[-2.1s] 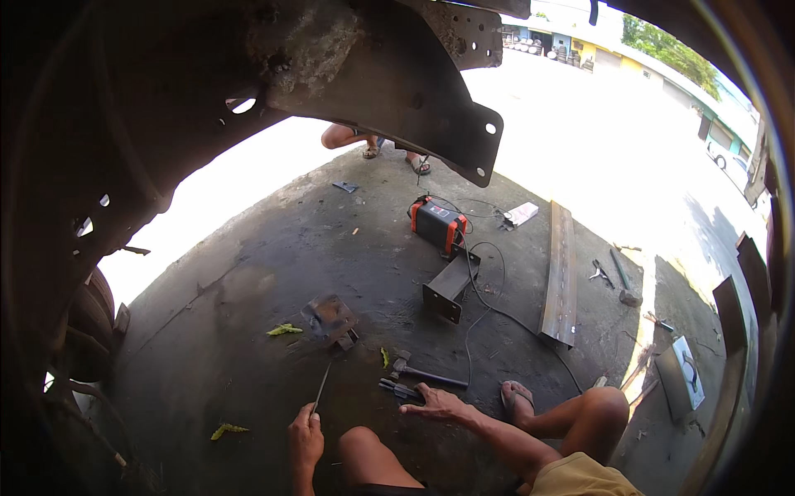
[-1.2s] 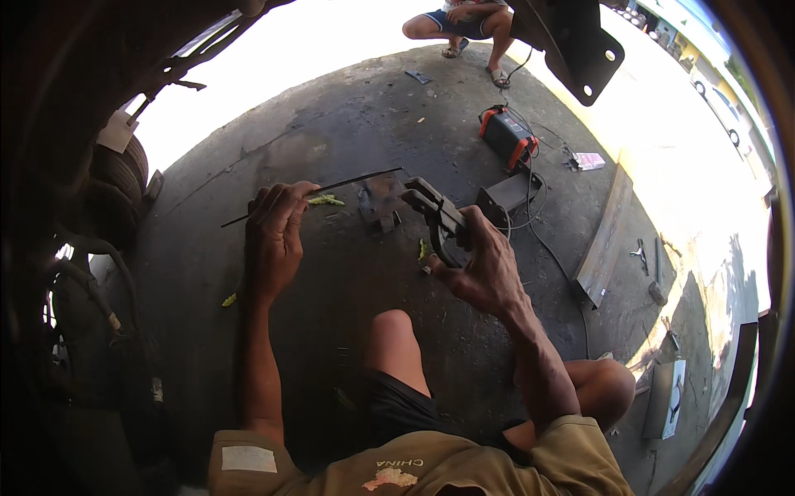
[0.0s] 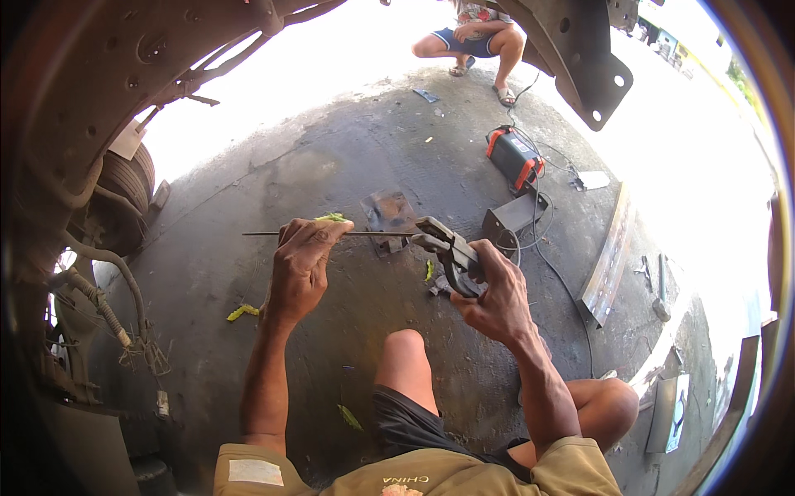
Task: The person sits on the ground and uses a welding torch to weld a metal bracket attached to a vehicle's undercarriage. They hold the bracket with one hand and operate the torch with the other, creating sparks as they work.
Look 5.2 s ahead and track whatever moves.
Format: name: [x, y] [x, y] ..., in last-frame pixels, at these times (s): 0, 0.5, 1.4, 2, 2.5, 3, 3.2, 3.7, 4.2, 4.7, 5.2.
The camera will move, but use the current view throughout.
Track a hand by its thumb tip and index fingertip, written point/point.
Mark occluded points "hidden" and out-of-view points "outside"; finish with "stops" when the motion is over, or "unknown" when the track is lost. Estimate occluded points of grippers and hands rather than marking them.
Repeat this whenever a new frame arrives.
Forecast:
black welding electrode holder: [457, 253] [454, 266] [523, 311] [650, 345] [673, 341] [667, 275] [675, 267] [676, 257] [671, 266] [660, 330] [643, 409]
thin welding rod: [330, 233] [331, 233] [456, 232] [714, 224] [742, 174] [714, 136] [710, 130] [702, 108] [700, 100] [715, 114] [741, 164]
left hand: [330, 240]/[347, 220] [325, 242]/[348, 222] [169, 18]/outside unknown
right hand: [459, 296]/[466, 258] [456, 304]/[465, 262] [510, 327]/[519, 331] [674, 354]/[637, 340] [689, 371]/[658, 329] [675, 308]/[649, 264] [679, 298]/[657, 260] [678, 286]/[673, 248] [659, 300]/[673, 257] [635, 376]/[668, 314] [608, 453]/[655, 383]

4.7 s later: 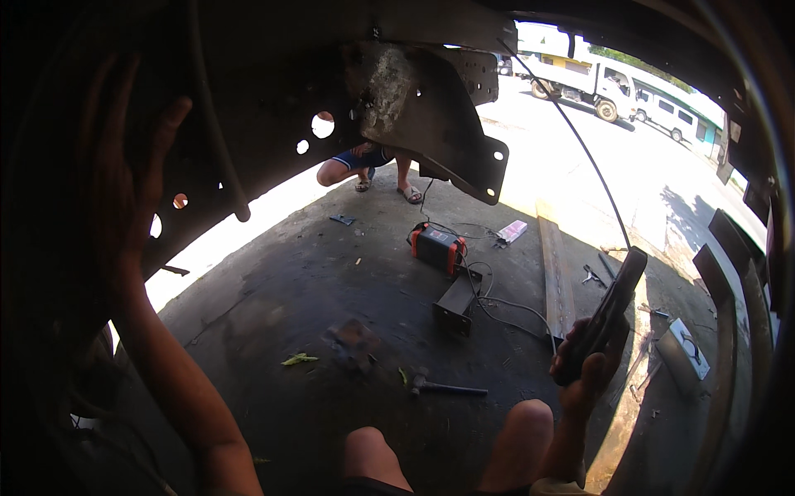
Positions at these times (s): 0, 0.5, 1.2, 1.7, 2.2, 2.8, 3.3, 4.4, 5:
black welding electrode holder: [605, 317] [621, 373] [615, 368] [631, 333] [635, 336] [621, 309] [600, 294] [565, 273] [554, 281]
thin welding rod: [579, 139] [607, 169] [578, 151] [593, 119] [600, 119] [576, 116] [564, 121] [512, 95] [492, 94]
left hand: [169, 105]/[135, 52] [171, 96]/[139, 47] [196, 105]/[167, 76] [191, 96]/[167, 117] [140, 454]/[139, 404] unknown
right hand: [600, 358]/[609, 301] [609, 413]/[624, 351] [601, 396]/[617, 342] [631, 349]/[629, 310] [636, 359]/[636, 314] [607, 333]/[608, 287] [566, 320]/[584, 271] [517, 318]/[548, 252] [508, 324]/[544, 258]

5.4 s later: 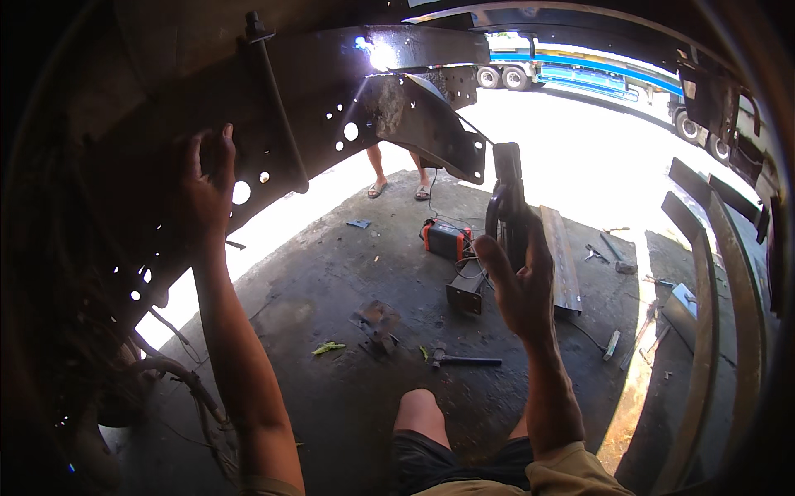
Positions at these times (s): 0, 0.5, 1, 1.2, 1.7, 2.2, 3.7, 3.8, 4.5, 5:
black welding electrode holder: [507, 213] [505, 206] [518, 203] [512, 204] [504, 203] [501, 201] [498, 205] [499, 203] [504, 199] [495, 197]
thin welding rod: [442, 102] [440, 100] [449, 87] [444, 91] [441, 99] [438, 98] [434, 100] [434, 98] [440, 90] [433, 94]
right hand: [475, 240]/[504, 202] [474, 233]/[501, 198] [483, 229]/[513, 196] [478, 229]/[507, 197] [470, 231]/[497, 199] [472, 230]/[495, 199] [467, 234]/[492, 202] [466, 233]/[492, 200] [468, 229]/[502, 194] [463, 225]/[490, 193]

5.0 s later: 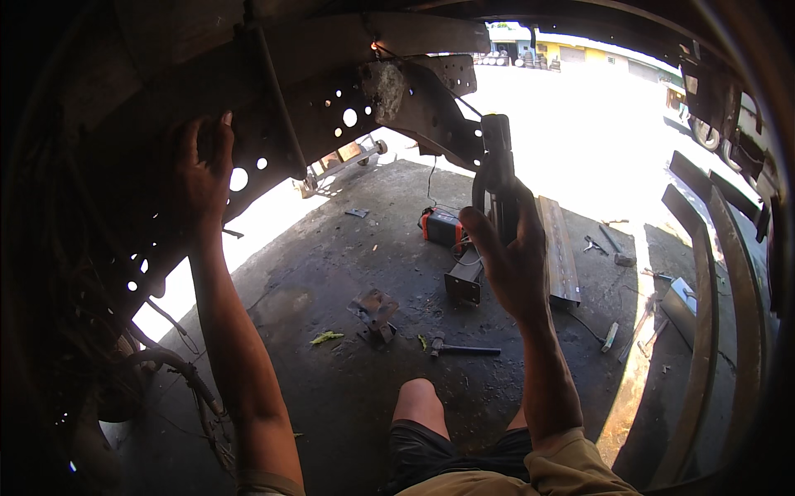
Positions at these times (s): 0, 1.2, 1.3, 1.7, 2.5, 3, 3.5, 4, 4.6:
right hand: [464, 212]/[491, 179] [463, 208]/[491, 173] [462, 208]/[490, 173] [466, 210]/[494, 177] [458, 204]/[488, 167] [457, 201]/[488, 165] [459, 203]/[493, 168] [455, 199]/[486, 161] [454, 197]/[485, 163]

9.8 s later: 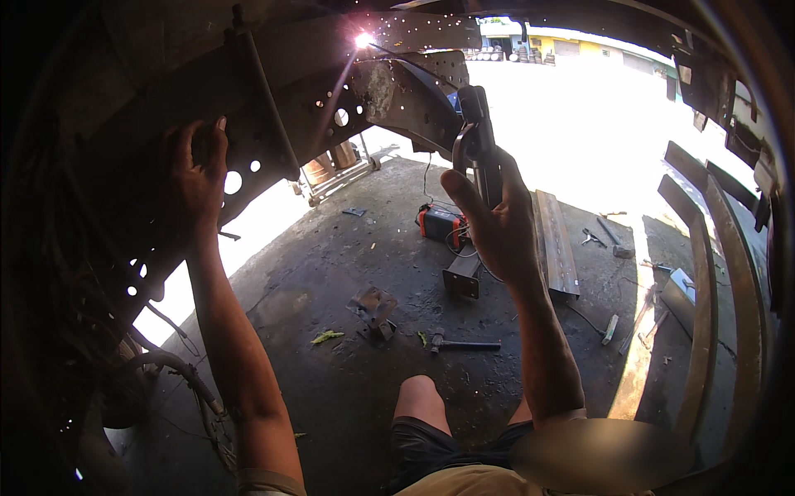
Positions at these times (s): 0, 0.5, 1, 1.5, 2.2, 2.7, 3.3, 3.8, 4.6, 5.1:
black welding electrode holder: [477, 151] [476, 148] [479, 155] [475, 152] [484, 148] [473, 145] [474, 145] [490, 146] [489, 167] [480, 174]
thin welding rod: [416, 62] [415, 61] [419, 64] [414, 64] [425, 56] [414, 58] [413, 60] [435, 47] [434, 68] [435, 71]
left hand: [224, 123]/[200, 125] [225, 123]/[201, 123] [225, 121]/[201, 125] [225, 122]/[201, 123] [227, 122]/[200, 123] [225, 124]/[200, 123] [222, 124]/[200, 124] [224, 123]/[200, 124] [222, 129]/[189, 118] [222, 131]/[183, 100]
right hand: [443, 178]/[470, 148] [442, 173]/[471, 148] [444, 179]/[473, 154] [443, 176]/[470, 152] [446, 173]/[476, 148] [436, 171]/[466, 146] [438, 171]/[464, 148] [448, 165]/[478, 143] [457, 193]/[482, 170] [451, 207]/[477, 167]

